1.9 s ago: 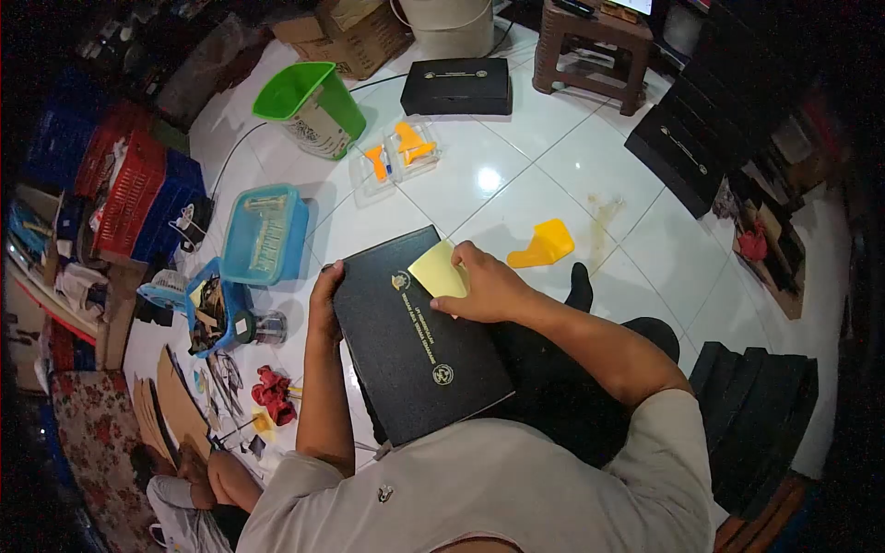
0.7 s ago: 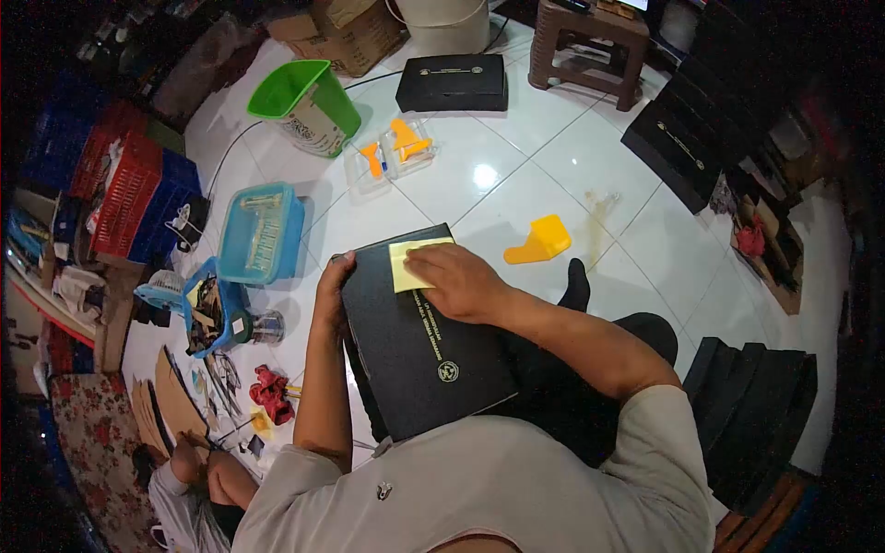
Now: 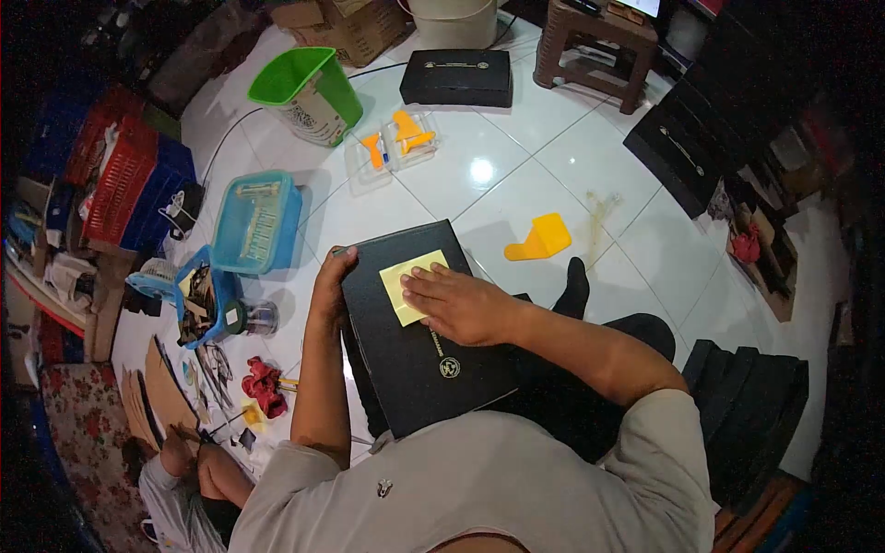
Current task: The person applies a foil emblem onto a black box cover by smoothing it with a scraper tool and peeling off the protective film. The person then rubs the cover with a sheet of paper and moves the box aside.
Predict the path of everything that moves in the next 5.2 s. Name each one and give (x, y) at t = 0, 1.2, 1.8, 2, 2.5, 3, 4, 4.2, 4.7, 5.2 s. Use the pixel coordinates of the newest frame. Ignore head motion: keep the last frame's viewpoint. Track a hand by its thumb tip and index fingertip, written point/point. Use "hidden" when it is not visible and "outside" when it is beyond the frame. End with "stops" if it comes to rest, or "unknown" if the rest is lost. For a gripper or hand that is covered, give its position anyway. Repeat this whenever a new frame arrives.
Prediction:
black box with gold emblem: (426, 326) (422, 327) (426, 327) (424, 327) (424, 327) (422, 328) (530, 212) (615, 191) (673, 155) (685, 148)
yellow paper sheet: (413, 286) (460, 381) (491, 285) (443, 238) (414, 292) (452, 375) (563, 339) stops
left hand: (349, 248)/(352, 257) (349, 249)/(355, 256) (348, 250)/(353, 257) (347, 250)/(353, 258) (349, 251)/(352, 258) (350, 251)/(352, 257) (401, 195)/(425, 185) (498, 212)/(496, 196) (506, 351)/(507, 328) (527, 367)/(526, 339)
right hand: (427, 322)/(407, 294) (481, 413)/(458, 396) (511, 294)/(504, 272) (458, 256)/(451, 231) (427, 333)/(411, 304) (474, 406)/(452, 388) (613, 270)/(601, 245) (687, 240)/(672, 236) (718, 194)/(712, 195) (669, 182)/(682, 179)

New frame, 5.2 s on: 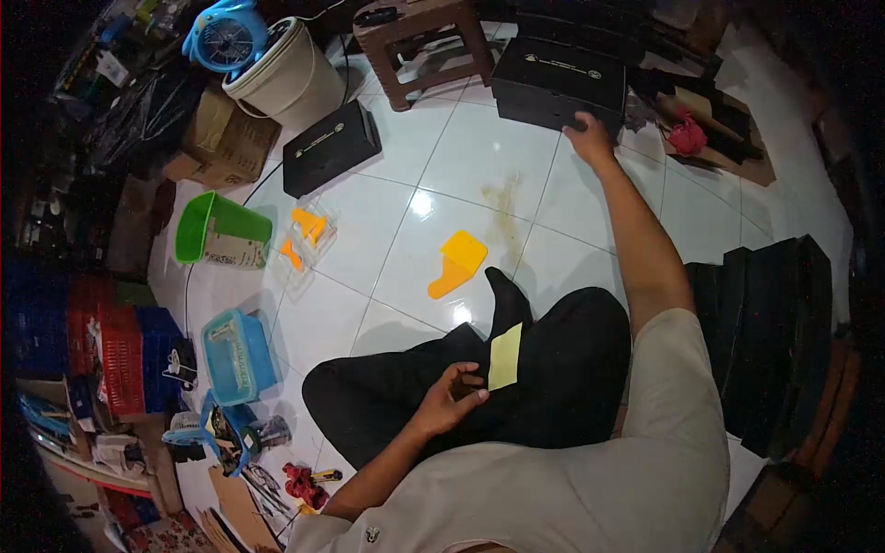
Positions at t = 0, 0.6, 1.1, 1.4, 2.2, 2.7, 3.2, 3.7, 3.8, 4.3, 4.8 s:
yellow paper sheet: (505, 357) (501, 345) (506, 331) (507, 338) (397, 231) (652, 279) (621, 353) (638, 347) (638, 347) (646, 338) (641, 334)
left hand: (485, 396)/(477, 368) (493, 386)/(482, 360) (498, 370)/(496, 346) (496, 364)/(496, 356) (351, 219)/(335, 219) (660, 246)/(668, 238) (609, 313)/(629, 311) (629, 321)/(625, 308) (627, 322)/(624, 307) (630, 320)/(626, 301) (624, 317)/(621, 300)
right hand: (561, 126)/(576, 113) (580, 298)/(588, 266) (607, 349)/(599, 338) (615, 425)/(617, 424) (692, 464)/(697, 480) (688, 462)/(690, 475) (693, 469)/(697, 483) unknown

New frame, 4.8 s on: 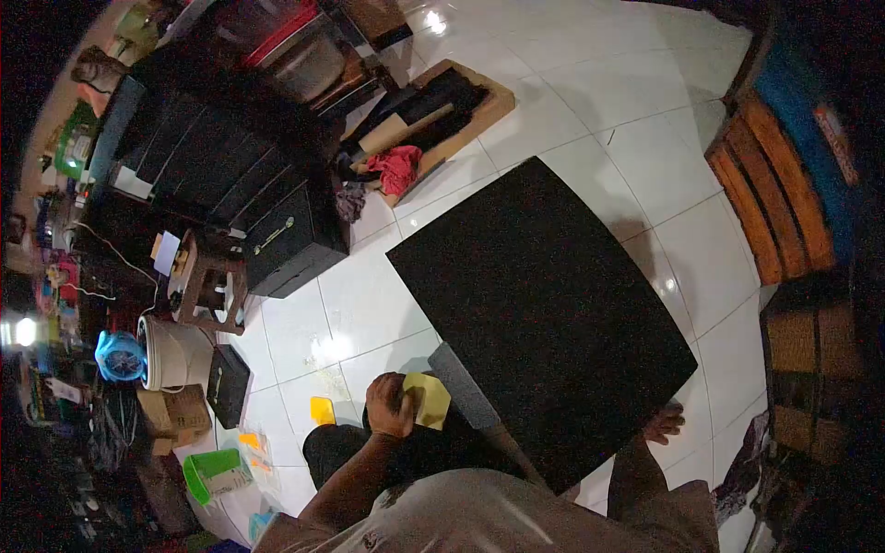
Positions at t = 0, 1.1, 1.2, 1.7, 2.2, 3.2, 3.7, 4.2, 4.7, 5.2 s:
yellow paper sheet: (426, 400) (427, 404) (427, 405) (429, 405) (429, 406) (432, 417) (460, 420) (485, 409) stops
plain black box: (542, 318) (542, 318) (542, 318) (542, 318) (542, 318) (542, 318) (542, 318) (542, 318) (532, 363) (345, 289)
left hand: (409, 395)/(403, 381) (408, 394)/(402, 380) (408, 394)/(402, 380) (409, 393)/(402, 380) (409, 393)/(401, 381) (416, 395)/(407, 381) (454, 395)/(449, 374) (362, 253)/(403, 231) (378, 278)/(392, 267) (295, 310)/(313, 297)
right hand: (662, 400)/(679, 410) (649, 384)/(678, 407) stops

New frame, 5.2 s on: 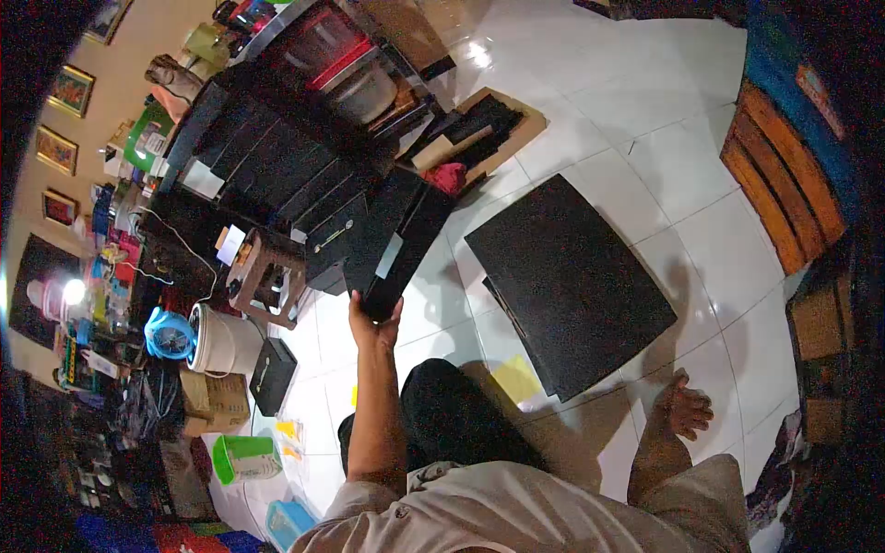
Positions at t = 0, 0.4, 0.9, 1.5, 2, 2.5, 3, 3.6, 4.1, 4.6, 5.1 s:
plain black box: (397, 242) (427, 261) (455, 238) stops
left hand: (350, 289)/(367, 281) (387, 287)/(398, 282) (434, 309)/(414, 306) (405, 341)/(517, 302) (258, 385)/(498, 355) (329, 464)/(567, 428) (251, 423)/(458, 429) (217, 366)/(364, 380) (253, 432)/(418, 439) (261, 459)/(419, 473) (230, 429)/(375, 454)

